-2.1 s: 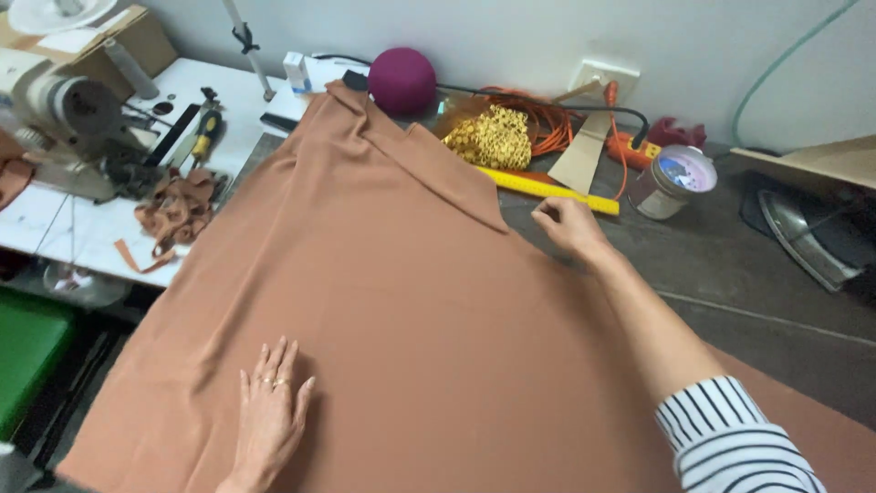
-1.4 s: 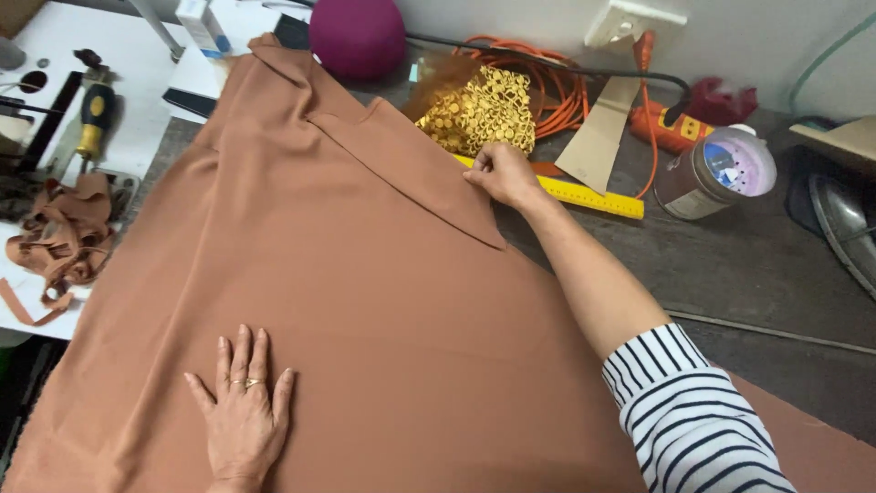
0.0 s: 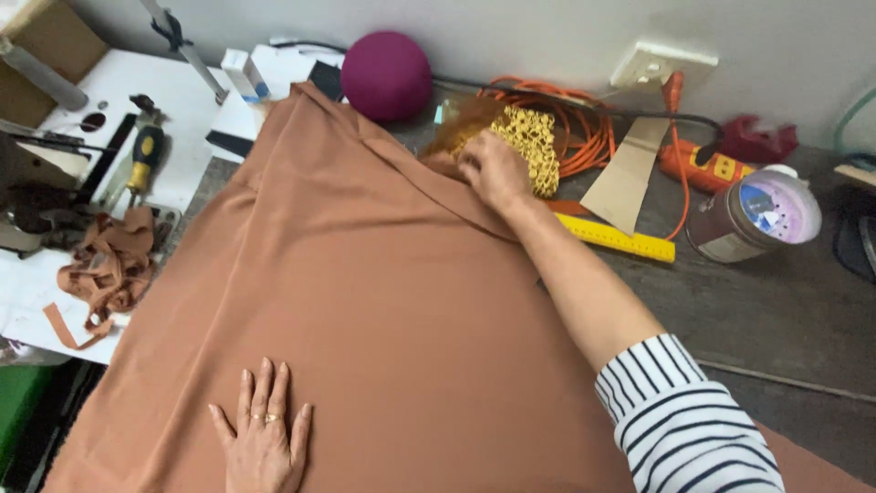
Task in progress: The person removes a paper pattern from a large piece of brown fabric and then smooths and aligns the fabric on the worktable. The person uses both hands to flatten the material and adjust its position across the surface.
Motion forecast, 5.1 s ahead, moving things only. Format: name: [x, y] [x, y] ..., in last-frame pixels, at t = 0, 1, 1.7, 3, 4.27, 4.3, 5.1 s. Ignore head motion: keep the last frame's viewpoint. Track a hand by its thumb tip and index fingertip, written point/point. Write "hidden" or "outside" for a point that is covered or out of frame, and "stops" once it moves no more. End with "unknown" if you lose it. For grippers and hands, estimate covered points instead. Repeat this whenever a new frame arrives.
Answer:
large brown fabric piece: [472, 411] [481, 440] [493, 439] [509, 413] [515, 429] [516, 429] [520, 401]
left hand: [309, 411]/[282, 367] [308, 412]/[283, 367] [427, 368]/[446, 328] [517, 317]/[520, 302] [459, 326]/[479, 307] [457, 325]/[476, 305] [477, 312]/[490, 286]
right hand: [461, 163]/[464, 164] [548, 182]/[560, 148] [425, 403]/[434, 353] [553, 356]/[551, 350] [578, 422]/[576, 420] [579, 424]/[576, 421] [573, 398]/[563, 394]

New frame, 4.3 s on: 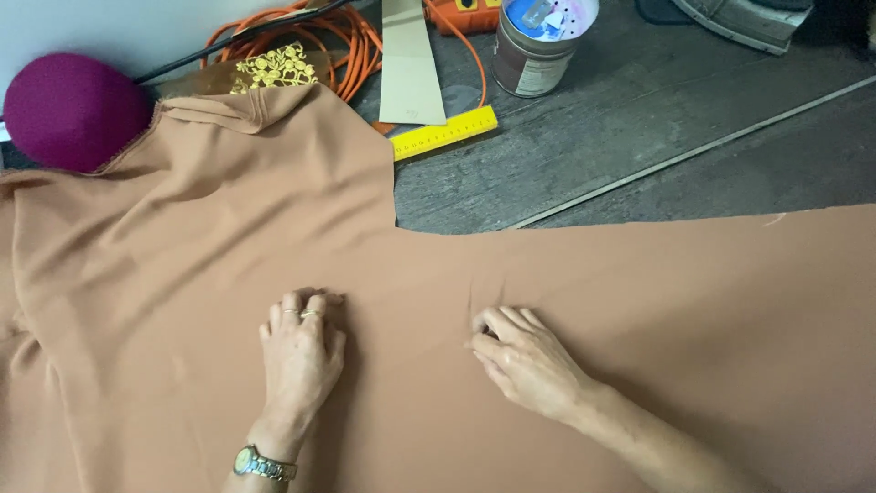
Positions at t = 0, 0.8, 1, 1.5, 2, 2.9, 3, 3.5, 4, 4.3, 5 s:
large brown fabric piece: [431, 397] [416, 373] [416, 369] [416, 367] [416, 364] [427, 359] [430, 355] [441, 357] [442, 357] [443, 355] [444, 348]
left hand: [327, 335]/[335, 303] [337, 310]/[338, 275] [333, 312]/[334, 273] [339, 286]/[347, 241] [363, 288]/[371, 239] [399, 315]/[418, 271] [428, 315]/[438, 269] [439, 310]/[452, 273] [439, 311]/[453, 272] [465, 328]/[478, 282] [485, 298]/[500, 262]
right hand: [483, 353]/[479, 353] [461, 337]/[452, 337] [462, 335]/[451, 336] [465, 324]/[456, 322] [467, 320]/[461, 318] [503, 304]/[496, 297] [504, 299]/[497, 293] [526, 328]/[525, 330] [532, 336]/[531, 338] [544, 324]/[540, 325] [569, 323]/[566, 327]

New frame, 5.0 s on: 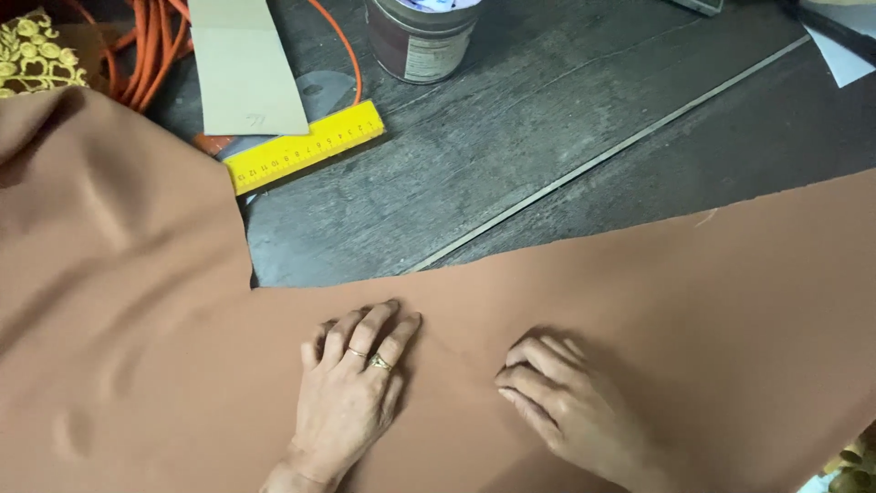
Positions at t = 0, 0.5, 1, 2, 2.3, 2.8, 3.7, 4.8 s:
large brown fabric piece: [349, 452] [349, 450] [341, 448] [329, 432] [338, 427] [339, 431] [333, 466] [359, 481]
left hand: [400, 359]/[414, 314] [402, 356]/[413, 316] [435, 351]/[448, 304] [452, 341]/[463, 287] [484, 346]/[497, 295] [487, 338]/[497, 294] [477, 339]/[495, 296] [504, 335]/[518, 296]
right hand: [504, 391]/[500, 389] [511, 401]/[507, 395] [542, 374]/[534, 368] [564, 379]/[550, 373] [583, 351]/[572, 351] [590, 362]/[582, 363] [604, 382]/[611, 395] [606, 345]/[600, 341]

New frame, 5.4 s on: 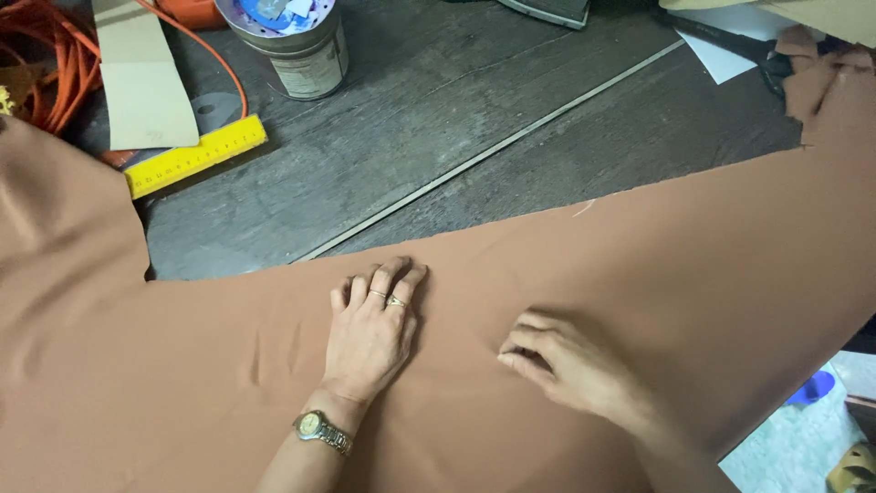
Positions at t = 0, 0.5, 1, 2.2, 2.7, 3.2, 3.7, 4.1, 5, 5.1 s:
large brown fabric piece: [239, 431] [251, 416] [259, 401] [274, 389] [278, 381] [282, 374] [292, 371] [290, 371] [250, 469] [245, 464]
left hand: [409, 314]/[421, 269] [411, 313]/[426, 272] [448, 303]/[460, 260] [483, 286]/[497, 246] [482, 287]/[498, 246] [498, 290]/[515, 247] [509, 282]/[523, 243] [506, 281]/[522, 244] [249, 354]/[203, 303] [242, 354]/[199, 303]
right hand: [504, 358]/[506, 364] [548, 324]/[547, 329] [557, 333]/[560, 344] [586, 293]/[581, 289] [595, 313]/[592, 315] [615, 292]/[611, 297] [622, 297]/[619, 300] [633, 276]/[628, 280] [521, 295]/[521, 240] [515, 292]/[516, 239]

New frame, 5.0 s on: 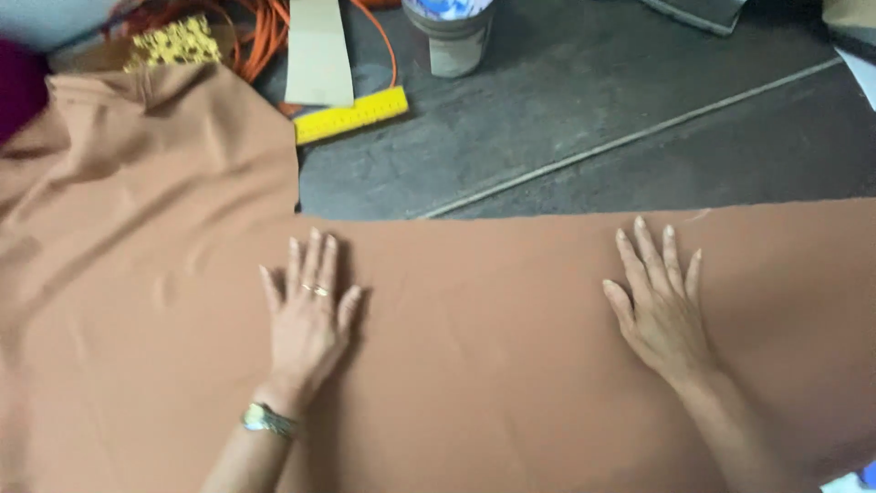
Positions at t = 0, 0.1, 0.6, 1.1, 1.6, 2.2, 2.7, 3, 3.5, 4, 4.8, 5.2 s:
large brown fabric piece: [349, 383] [344, 378] [334, 376] [334, 378] [332, 390] [331, 382] [364, 379] [377, 396] [398, 412] [401, 398] [419, 406] [450, 401]
left hand: [358, 290]/[331, 240] [351, 290]/[326, 240] [473, 298]/[482, 278] [540, 330]/[554, 290] [551, 334]/[571, 292] [559, 338]/[580, 298] [563, 323]/[564, 271] [598, 367]/[552, 326] [591, 447]/[535, 422] [705, 349]/[677, 297] [659, 335]/[636, 289] [668, 325]/[639, 277]
right hand: [609, 290]/[620, 236] [604, 285]/[614, 235] [623, 312]/[593, 294] [575, 427]/[558, 423] [635, 409]/[609, 398] [710, 422]/[694, 400] [734, 266]/[716, 225] [712, 270]/[685, 228] [704, 279]/[680, 234] [716, 282]/[692, 238] [685, 316]/[683, 266] [746, 349]/[750, 296]

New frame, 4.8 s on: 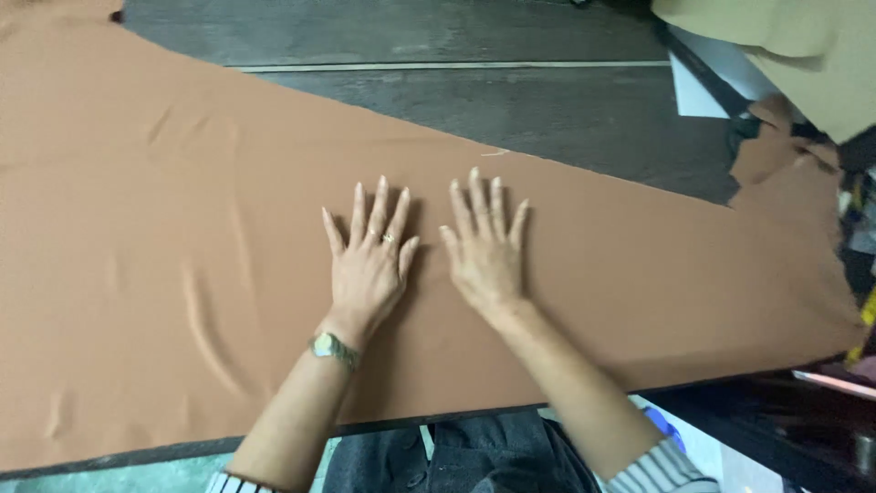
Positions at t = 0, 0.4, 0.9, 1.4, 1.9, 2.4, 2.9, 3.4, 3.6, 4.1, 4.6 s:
large brown fabric piece: [123, 205] [151, 205] [219, 212] [195, 211] [86, 212] [98, 217] [93, 216] [97, 213] [88, 209] [29, 202] [41, 203]
left hand: [417, 242]/[408, 195] [429, 237]/[418, 188] [434, 233]/[427, 183] [438, 224]/[423, 175] [218, 281]/[182, 234] [22, 328]/outside outside outside outside outside outside
right hand: [444, 231]/[453, 185] [487, 276]/[505, 232] [646, 260]/[671, 229] [714, 261]/[740, 233] [536, 227]/[552, 185] [530, 243]/[552, 201] [491, 192]/[515, 149] [255, 155]/[279, 113] [249, 153]/[275, 110] [14, 61]/[30, 8] [33, 66]/[51, 20]

